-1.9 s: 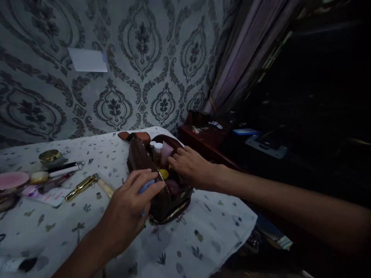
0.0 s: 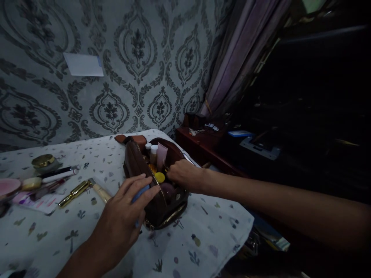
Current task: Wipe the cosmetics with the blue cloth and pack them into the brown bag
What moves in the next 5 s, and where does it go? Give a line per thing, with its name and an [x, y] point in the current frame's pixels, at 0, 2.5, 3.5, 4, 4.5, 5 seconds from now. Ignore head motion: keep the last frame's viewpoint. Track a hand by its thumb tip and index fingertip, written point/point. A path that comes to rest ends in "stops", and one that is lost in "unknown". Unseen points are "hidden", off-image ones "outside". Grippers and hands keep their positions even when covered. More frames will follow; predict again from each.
blue cloth: [141, 195] hidden [39, 195] [48, 204] [58, 214] [68, 225]
mauve lip gloss with shiny cap: [51, 188] [51, 188] [51, 188] [52, 198] [52, 209] [74, 217]
left hand: [134, 204]/[160, 189] [36, 214]/[49, 186] [36, 209]/[48, 197] [47, 200]/[57, 192] [40, 221]/[59, 206] [59, 230]/[71, 221]
right hand: [177, 180]/[175, 181] [101, 268]/outside [80, 264]/[62, 271] [82, 263]/[62, 273] [81, 262]/[61, 270] [84, 260]/[66, 262]

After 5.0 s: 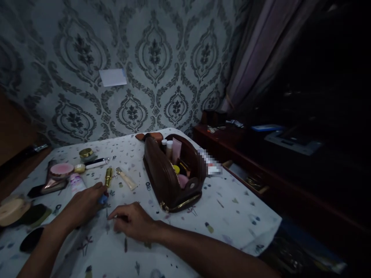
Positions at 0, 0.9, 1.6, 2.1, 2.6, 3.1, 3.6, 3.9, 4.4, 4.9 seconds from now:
blue cloth: [104, 199] [96, 202] [102, 197] [103, 197] [113, 200] [102, 200] [100, 201] [109, 199] [100, 201] [100, 200]
mauve lip gloss with shiny cap: [108, 194] [113, 202] [113, 203] [113, 201] [122, 198] [116, 198] [113, 198] [118, 199] [115, 198] [113, 200]
left hand: [98, 201]/[105, 197] [105, 190]/[108, 189] [100, 196]/[107, 186] [99, 196]/[107, 191] [112, 197]/[118, 198] [99, 200]/[105, 201] [96, 201]/[102, 201] [108, 198]/[114, 197] [97, 200]/[102, 201] [98, 199]/[103, 198]
right hand: [116, 223]/[105, 221] [121, 209]/[115, 202] [119, 208]/[115, 208] [115, 204]/[117, 200] [119, 203]/[120, 191] [118, 203]/[120, 198] [116, 202]/[120, 195] [117, 205]/[118, 193] [117, 204]/[118, 198] [118, 204]/[117, 195]

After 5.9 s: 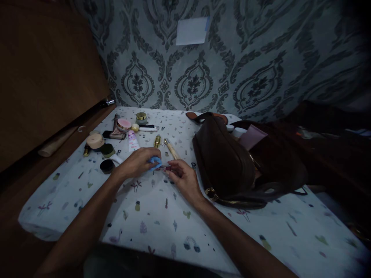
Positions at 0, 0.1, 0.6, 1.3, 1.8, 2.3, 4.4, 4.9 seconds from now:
mauve lip gloss with shiny cap: [165, 168] [166, 168] [163, 171] [164, 159] [172, 161] [177, 161] [176, 166] [185, 161]
left hand: [156, 163]/[158, 164] [156, 165]/[160, 166] [152, 164]/[153, 165] [162, 152]/[158, 150] [170, 159]/[169, 156] [170, 161]/[167, 161] [164, 157]/[161, 149] [171, 162]/[166, 150]
right hand: [166, 171]/[167, 164] [165, 171]/[167, 164] [166, 175]/[163, 171] [167, 169]/[167, 164] [168, 169]/[167, 164] [173, 165]/[177, 159] [173, 171]/[174, 164] [189, 166]/[184, 161]

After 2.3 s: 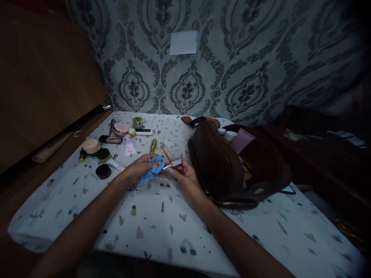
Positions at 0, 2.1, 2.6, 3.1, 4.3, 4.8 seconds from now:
blue cloth: [152, 169] [149, 163] [153, 166] hidden [217, 178] [218, 179]
mauve lip gloss with shiny cap: [172, 164] [171, 169] [179, 164] [263, 148] hidden hidden
left hand: [166, 164]/[162, 164] [159, 160]/[156, 153] [166, 165]/[161, 153] [198, 170]/[208, 170] [203, 169]/[246, 164] [205, 169]/[246, 164]
right hand: [168, 168]/[172, 163] [168, 174]/[169, 167] [182, 168]/[178, 164] [274, 163]/[263, 152] [228, 144]/[218, 143] unknown

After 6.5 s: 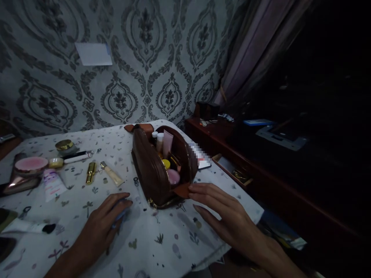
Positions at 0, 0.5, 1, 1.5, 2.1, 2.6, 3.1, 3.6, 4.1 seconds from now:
blue cloth: [118, 222] [107, 207] [99, 195] [92, 185] [76, 186] [63, 188] [74, 185] [64, 188] [55, 194]
pink and white squeeze tube: [53, 185] [53, 185] [53, 185] [53, 185] [53, 185] [53, 185] [53, 185] [53, 185] [59, 178]
left hand: [118, 214]/[132, 205] [113, 214]/[128, 207] [93, 205]/[108, 192] [83, 191]/[94, 175] [71, 191]/[84, 177] [61, 188]/[66, 180] [65, 187]/[75, 174] [63, 182]/[62, 181] [58, 181]/[51, 181]
right hand: [198, 205]/[187, 198] [184, 203]/[171, 204] [110, 204]/[106, 195] [111, 197]/[108, 189] [112, 200]/[106, 193] [110, 203]/[107, 194] [112, 200]/[107, 194] [110, 202]/[107, 194] [110, 203]/[107, 195]

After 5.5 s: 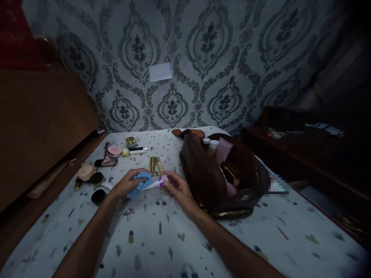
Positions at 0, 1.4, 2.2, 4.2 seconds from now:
blue cloth: [141, 183] [152, 191] [156, 187] [141, 179]
pink and white squeeze tube: [156, 183] [159, 195] [165, 205] [160, 184]
left hand: [147, 180]/[152, 177] [158, 193]/[154, 192] [161, 187]/[164, 183] [147, 172]/[143, 177]
right hand: [163, 181]/[162, 174] [168, 176]/[166, 178] [160, 182]/[156, 186] [156, 199]/[162, 180]

